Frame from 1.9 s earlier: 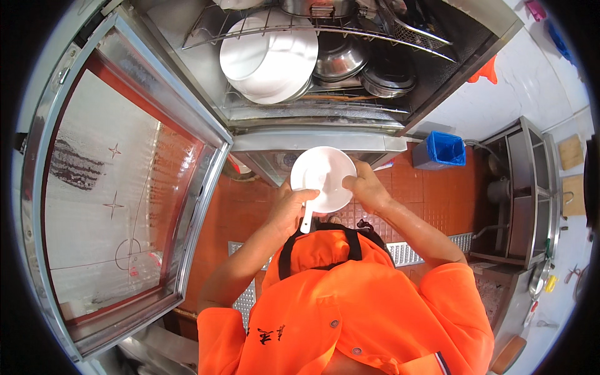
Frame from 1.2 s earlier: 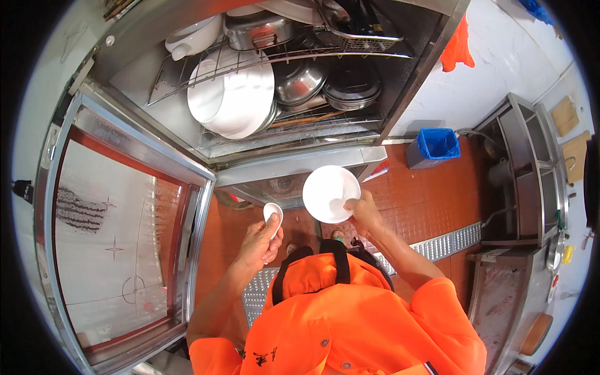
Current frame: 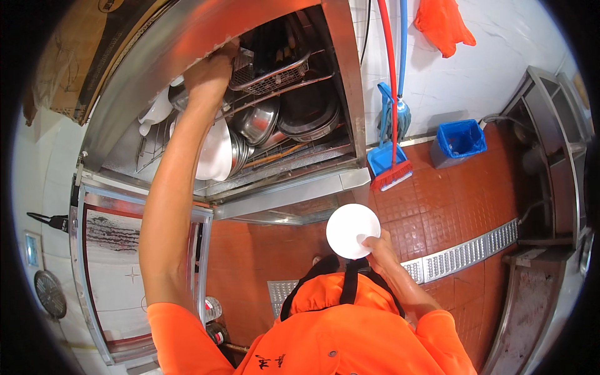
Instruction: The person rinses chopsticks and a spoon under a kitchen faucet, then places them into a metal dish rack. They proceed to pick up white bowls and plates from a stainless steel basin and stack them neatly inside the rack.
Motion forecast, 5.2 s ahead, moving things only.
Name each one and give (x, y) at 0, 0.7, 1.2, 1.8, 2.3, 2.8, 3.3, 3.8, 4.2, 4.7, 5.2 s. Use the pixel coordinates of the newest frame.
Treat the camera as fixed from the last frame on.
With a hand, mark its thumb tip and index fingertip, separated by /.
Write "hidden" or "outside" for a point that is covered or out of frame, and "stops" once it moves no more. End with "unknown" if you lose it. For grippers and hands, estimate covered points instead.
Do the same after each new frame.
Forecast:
white ceramic soup spoon: (236, 48) (265, 22) (262, 30) (260, 41) stops
small white bowl: (353, 232) (362, 228) (366, 227) (371, 223) (318, 232) (287, 230) (314, 223) (360, 207) (356, 209) (267, 203) (196, 211)
left hand: (230, 40)/(227, 36) (250, 31)/(246, 23) (264, 15)/(260, 1) (255, 56)/(248, 40) (307, 227)/(314, 214) (278, 222)/(289, 213) (222, 206)/(221, 192) (171, 131)/(162, 116) (167, 103)/(158, 95) (194, 199)/(220, 167) (182, 219)/(196, 196)
right hand: (363, 241)/(359, 227) (373, 236)/(368, 227) (375, 234)/(370, 225) (378, 234)/(373, 222) (328, 244)/(327, 226) (293, 247)/(298, 227) (327, 247)/(329, 221) (376, 233)/(373, 204) (367, 241)/(372, 205) (282, 239)/(288, 195) (196, 213)/(214, 189)

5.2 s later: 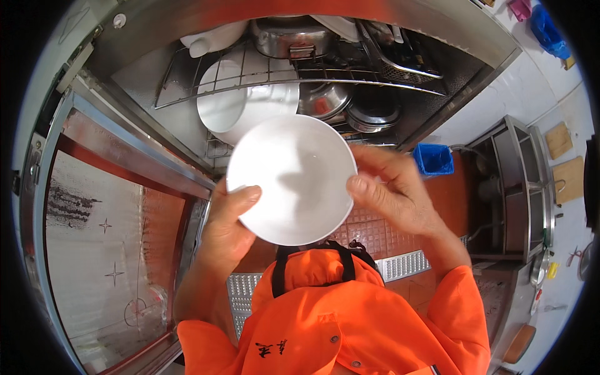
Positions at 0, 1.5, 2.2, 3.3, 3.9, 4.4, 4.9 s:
small white bowl: (292, 179) (216, 175) (279, 43) (290, 24) (294, 12) stops
shallow white plate: (337, 26) hidden hidden (333, 9) outside (336, 1) (338, 5)
left hand: (251, 189)/(263, 160) (207, 201)/(197, 170) (262, 70)/(287, 13) (287, 45)/(279, 12) (301, 30)/outside (299, 28)/outside (296, 29)/outside
right hand: (351, 181)/(333, 155) (344, 6)/outside (341, 9)/outside (335, 10)/outside (340, 13)/outside (341, 14)/outside (342, 15)/outside

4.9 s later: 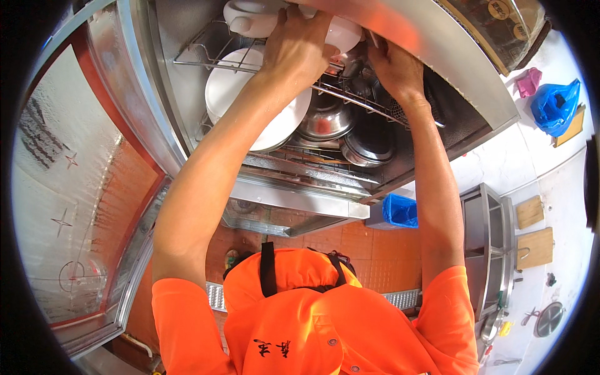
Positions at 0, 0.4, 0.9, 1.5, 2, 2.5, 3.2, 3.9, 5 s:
small white bowl: (337, 32) (332, 32) (335, 31) (336, 30) (334, 32) (331, 37) (328, 40) (318, 43) (330, 58)
left hand: (331, 45)/(331, 0) (329, 38)/outside (341, 32)/outside (348, 12)/outside outside (322, 10)/outside (325, 12)/(321, 0) (319, 13)/(316, 8) (334, 38)/(324, 12)
right hand: (372, 48)/(377, 29) (371, 47)/(376, 27) (370, 45)/(376, 25) (373, 39)/(382, 30) (376, 43)/(381, 26) (372, 39)/(380, 31) (370, 50)/(372, 39) (368, 50)/(370, 43) (368, 71)/(353, 70)

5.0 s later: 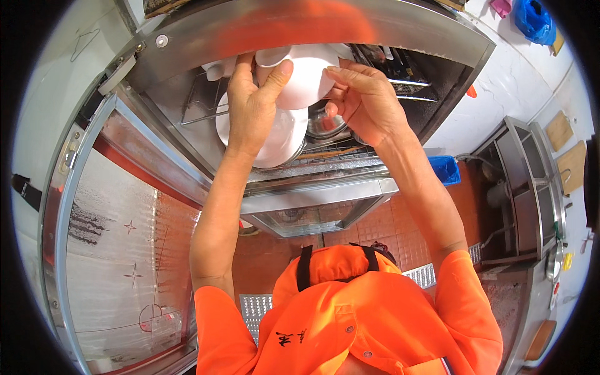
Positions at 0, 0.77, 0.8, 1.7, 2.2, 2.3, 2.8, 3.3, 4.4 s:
small white bowl: (298, 75) (287, 230) (286, 232) (299, 249) (307, 256) (308, 256) (316, 254) stops
stainless steel bowl: (324, 123) (324, 123) (324, 123) (327, 116) (325, 113) (325, 112) (339, 111) (370, 96) (365, 87)
left hand: (290, 61)/(276, 38) (237, 235)/(267, 213) (240, 236)/(268, 215) (268, 237)/(290, 227) (282, 241)/(298, 237) (283, 242)/(300, 237) (289, 241)/(308, 235) (296, 238)/(318, 232) (288, 242)/(311, 235)
right hand: (334, 70)/(323, 74) (306, 264)/(306, 257) (306, 266)/(307, 259) (339, 134)/(332, 130) (330, 122)/(320, 121) (331, 122)/(321, 120) (351, 117)/(343, 113) (388, 105)/(383, 110) (384, 96)/(381, 97)

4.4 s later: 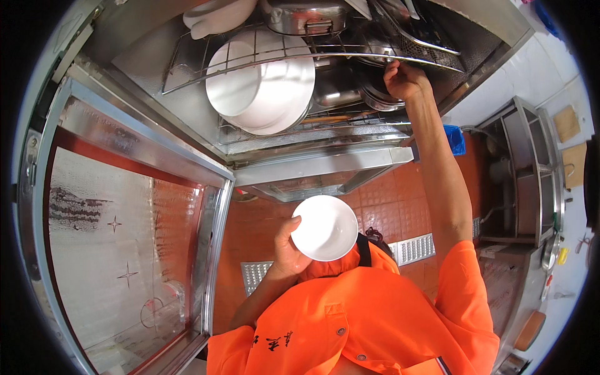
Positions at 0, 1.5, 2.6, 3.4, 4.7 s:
small white bowl: (324, 228) (321, 236) (320, 230) (297, 209) (295, 177)
shallow white plate: (359, 7) (359, 7) (359, 7) hidden (341, 7)
left hand: (292, 217)/(317, 207) (290, 227)/(315, 215) (293, 222)/(317, 208) (260, 204)/(286, 187) (254, 168)/(289, 146)
right hand: (398, 58)/(395, 58) (404, 52)/(395, 50) (421, 95)/(417, 78) outside (375, 35)/outside

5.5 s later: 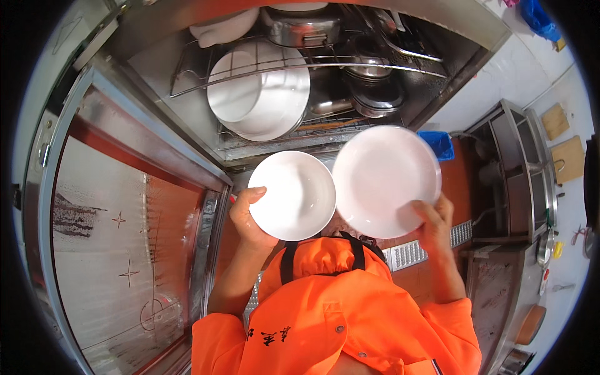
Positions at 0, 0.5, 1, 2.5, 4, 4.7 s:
small white bowl: (292, 195) (348, 224) (354, 232) (380, 229) (402, 219) (397, 224)
shallow white plate: (386, 182) (329, 210) (339, 226) (367, 224) (387, 213) (383, 217)
large white bowl: (259, 89) (259, 89) (259, 89) (259, 89) (257, 87) (244, 81)
left hand: (258, 189)/(277, 169) (329, 212)/(337, 195) (335, 224)/(341, 200) (349, 140)/(351, 137) (286, 109)/(273, 72) (267, 106)/(253, 69)
right hand: (417, 205)/(413, 189) (360, 226)/(353, 218) (368, 237)/(360, 232) (396, 234)/(390, 229) (414, 225)/(409, 215) (410, 226)/(402, 216)

